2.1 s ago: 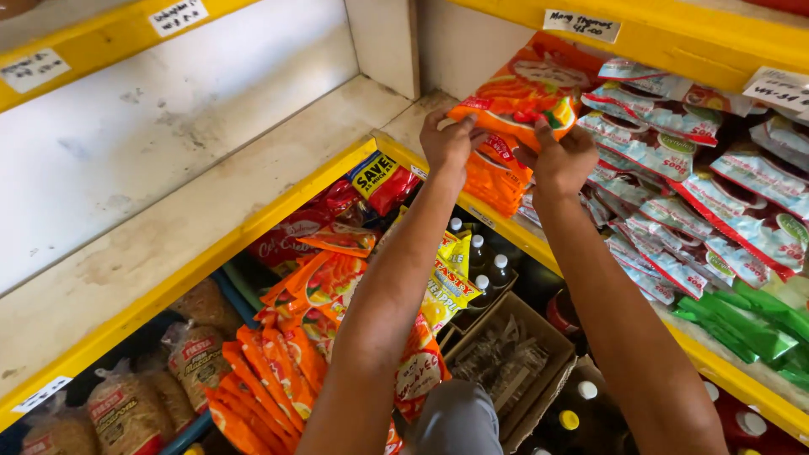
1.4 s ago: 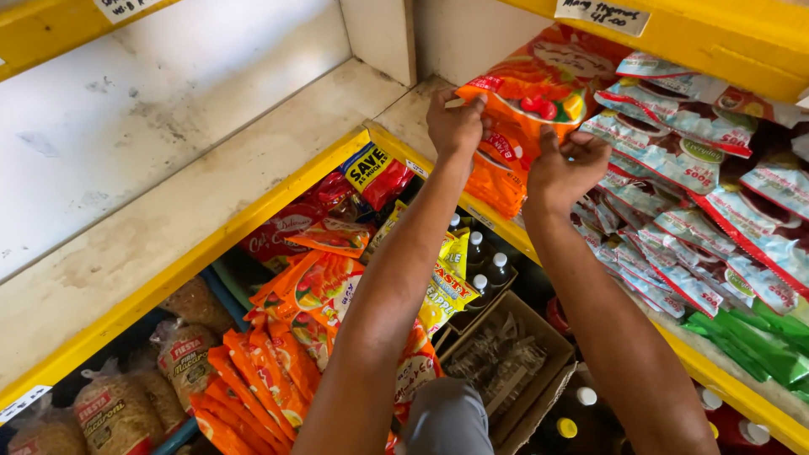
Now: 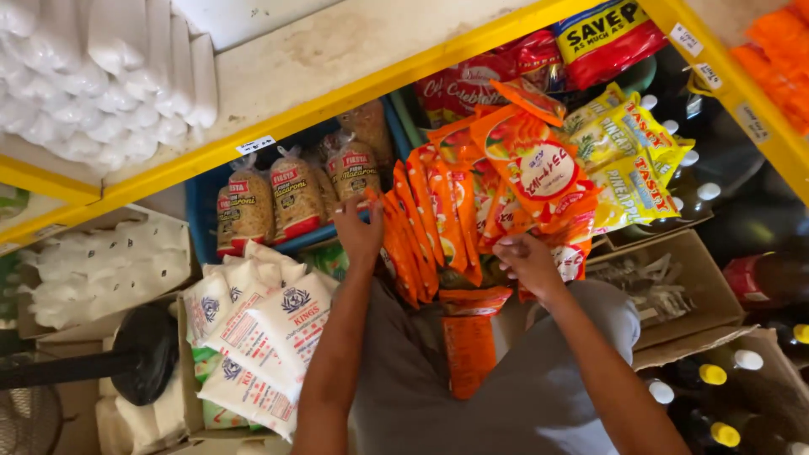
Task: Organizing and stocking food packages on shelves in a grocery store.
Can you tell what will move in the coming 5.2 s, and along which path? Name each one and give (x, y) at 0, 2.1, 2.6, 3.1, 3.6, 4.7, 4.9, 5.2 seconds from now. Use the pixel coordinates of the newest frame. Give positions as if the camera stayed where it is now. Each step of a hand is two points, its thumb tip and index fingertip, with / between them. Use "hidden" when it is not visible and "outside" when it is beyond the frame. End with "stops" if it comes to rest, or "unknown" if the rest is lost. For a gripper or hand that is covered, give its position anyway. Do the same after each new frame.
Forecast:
orange breadcrumb packet: (531, 158) (531, 158) (532, 155) (537, 158) (504, 166) (470, 236) (462, 217) (483, 218)
left hand: (377, 201)/(363, 196) (385, 204)/(367, 196) (389, 202)/(371, 191) (498, 173)/(483, 168) (487, 164)/(486, 164) (406, 240)/(410, 221) (406, 233)/(409, 219) (414, 237)/(437, 225)
right hand: (501, 252)/(501, 245) (404, 366)/(401, 347) (545, 203)/(582, 201) (546, 201)/(555, 201) (523, 214)/(521, 201) (584, 187)/(543, 191) (556, 202)/(522, 195) (522, 210)/(516, 199)

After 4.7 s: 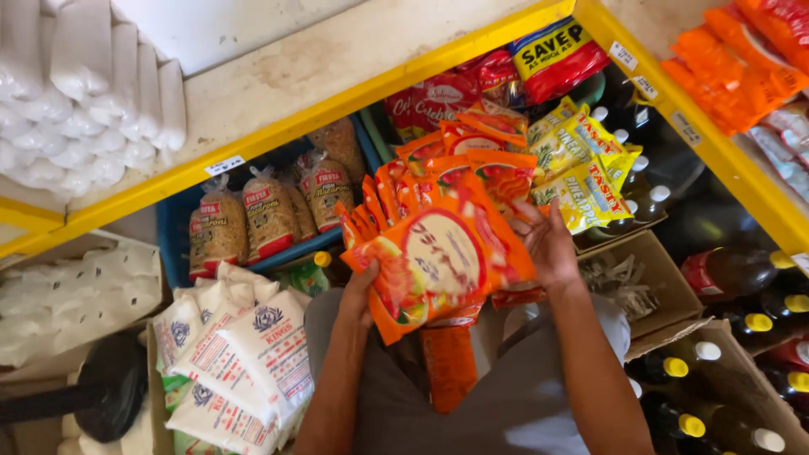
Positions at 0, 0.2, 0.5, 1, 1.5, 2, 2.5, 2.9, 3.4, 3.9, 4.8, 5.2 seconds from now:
orange breadcrumb packet: (439, 257) (429, 238) (451, 237) (476, 268) (465, 282) (450, 265) (433, 300) (455, 266) (495, 250) (552, 229) outside outside
left hand: (377, 262)/(381, 243) (377, 255)/(380, 241) (384, 259)/(408, 245) (439, 291)/(442, 269) (426, 282)/(433, 279) (409, 253)/(416, 255) (377, 222)/(391, 215) (405, 171)/(416, 177) (451, 145)/(462, 147) (503, 245)/(509, 231) (578, 126)/(582, 104) (665, 9)/outside
right hand: (547, 202)/(509, 207) (521, 218)/(489, 211) (490, 226)/(484, 216) (522, 210)/(500, 208) (515, 212)/(499, 208) (468, 270)/(468, 252) (474, 337)/(466, 311) (500, 302)/(493, 283) (537, 289)/(526, 267) (567, 280)/(560, 257) (729, 173)/(755, 121) outside

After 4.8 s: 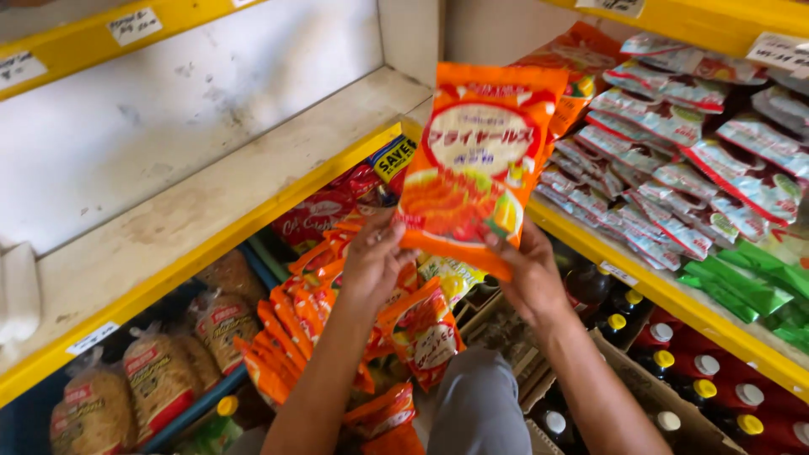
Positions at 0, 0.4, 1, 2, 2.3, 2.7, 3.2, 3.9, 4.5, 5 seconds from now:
orange breadcrumb packet: (478, 164) (506, 106) (531, 77) (538, 74) (538, 73) (536, 72) (533, 77) (539, 74) stops
left hand: (397, 226)/(397, 210) (425, 144)/(424, 135) (458, 92)/(457, 83) (485, 68)/(481, 65) (487, 67)/(480, 64) (487, 65)/(480, 63) (483, 57)/(477, 65) (540, 90)/(536, 49) (543, 102)/(542, 62) (532, 114)/(526, 65)
right hand: (489, 236)/(491, 201) (521, 156)/(539, 136) (544, 123)/(557, 91) (555, 103)/(565, 96) (558, 103)/(574, 104) (558, 99)/(571, 101) (565, 109)/(571, 121) (459, 198)/(451, 171) (463, 175)/(456, 154) (455, 177)/(449, 156)

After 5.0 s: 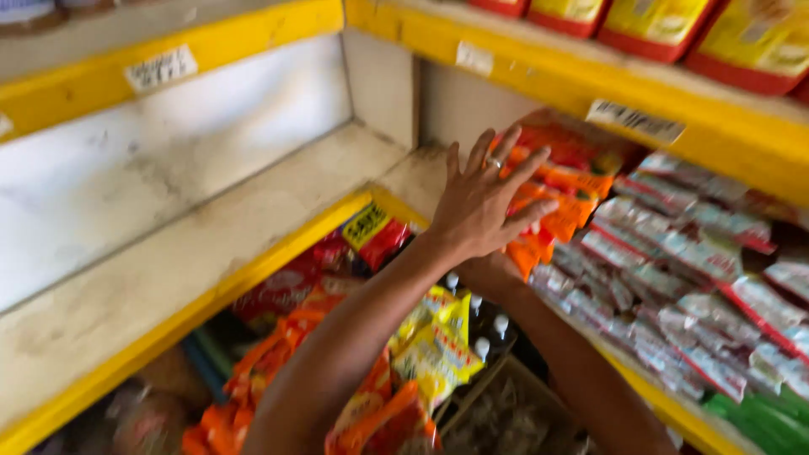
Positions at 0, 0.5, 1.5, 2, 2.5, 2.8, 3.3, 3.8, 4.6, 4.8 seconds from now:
orange breadcrumb packet: (394, 426) (394, 426) (399, 438) outside outside outside outside outside (324, 452) (304, 438)
left hand: (549, 213)/(540, 152) (393, 363)/(381, 343) (348, 439)/(350, 441) outside outside outside outside outside outside outside
right hand: (447, 253)/(440, 228) (405, 383)/(407, 353) (404, 417)/(401, 381) outside/(342, 451) outside outside outside outside/(342, 444) (383, 419)/(391, 397) (359, 452)/(362, 440)

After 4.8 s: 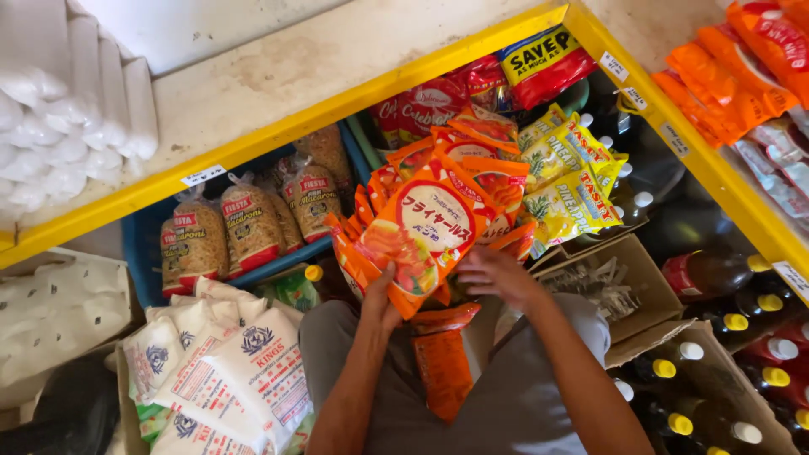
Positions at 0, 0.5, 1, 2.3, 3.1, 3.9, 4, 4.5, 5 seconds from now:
orange breadcrumb packet: (423, 234) (446, 249) (440, 257) (472, 279) (450, 272) (454, 269) (454, 271) (452, 273) (480, 243)
left hand: (393, 265)/(403, 254) (391, 266)/(398, 251) (383, 265)/(391, 251) (438, 290)/(431, 285) (397, 277)/(393, 261) (368, 266)/(368, 266) (371, 270)/(371, 270) (409, 289)/(407, 274) (412, 256)/(415, 241)
right hand: (478, 252)/(477, 248) (496, 242)/(490, 233) (518, 236)/(514, 234) (530, 233)/(511, 223) (525, 235)/(514, 232) (531, 232)/(522, 226) (532, 231)/(524, 225) (529, 236)/(524, 229) (480, 288)/(480, 269)

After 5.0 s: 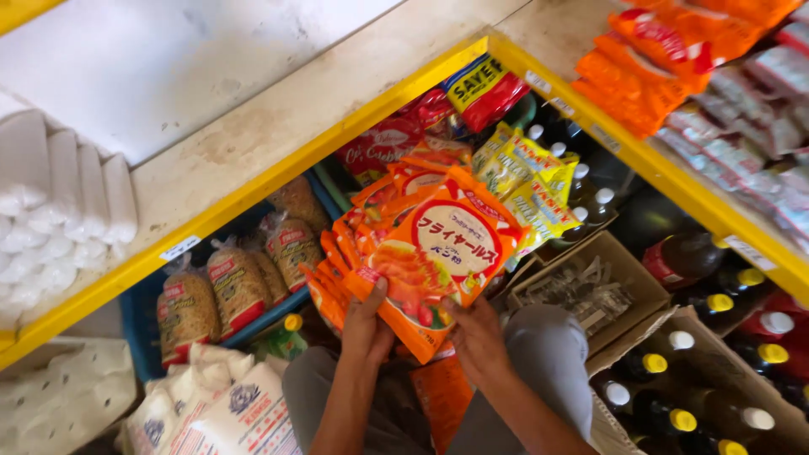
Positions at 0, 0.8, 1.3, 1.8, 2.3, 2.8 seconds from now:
orange breadcrumb packet: (442, 259) outside outside outside outside outside
left hand: (381, 282)/(383, 267) (551, 11)/outside outside outside outside outside
right hand: (449, 301)/(449, 283) outside outside outside outside outside

